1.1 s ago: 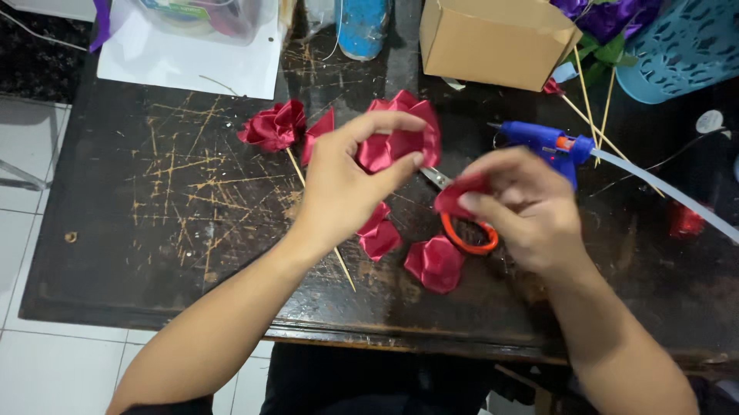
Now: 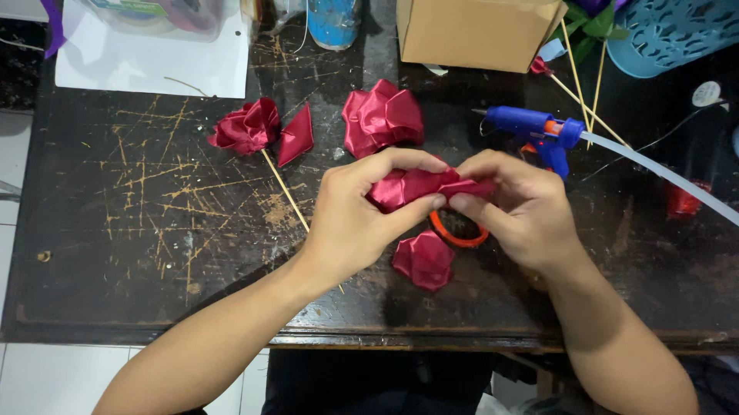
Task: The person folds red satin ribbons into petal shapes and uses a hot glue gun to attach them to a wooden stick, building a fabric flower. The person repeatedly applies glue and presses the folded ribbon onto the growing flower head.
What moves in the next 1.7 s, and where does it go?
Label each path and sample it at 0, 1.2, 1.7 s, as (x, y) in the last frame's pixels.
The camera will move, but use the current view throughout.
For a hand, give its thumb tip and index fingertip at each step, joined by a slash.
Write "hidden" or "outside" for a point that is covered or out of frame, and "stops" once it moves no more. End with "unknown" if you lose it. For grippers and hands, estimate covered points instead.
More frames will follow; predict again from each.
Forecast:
blue hot glue gun: (536, 129) (536, 129) (551, 126)
red satin ribbon petals: (427, 187) (364, 134) (346, 134)
left hand: (446, 199)/(442, 168) (373, 125)/(353, 98) (375, 128)/(371, 98)
right hand: (455, 199)/(455, 182) (526, 171)/(588, 112) (532, 145)/(526, 135)

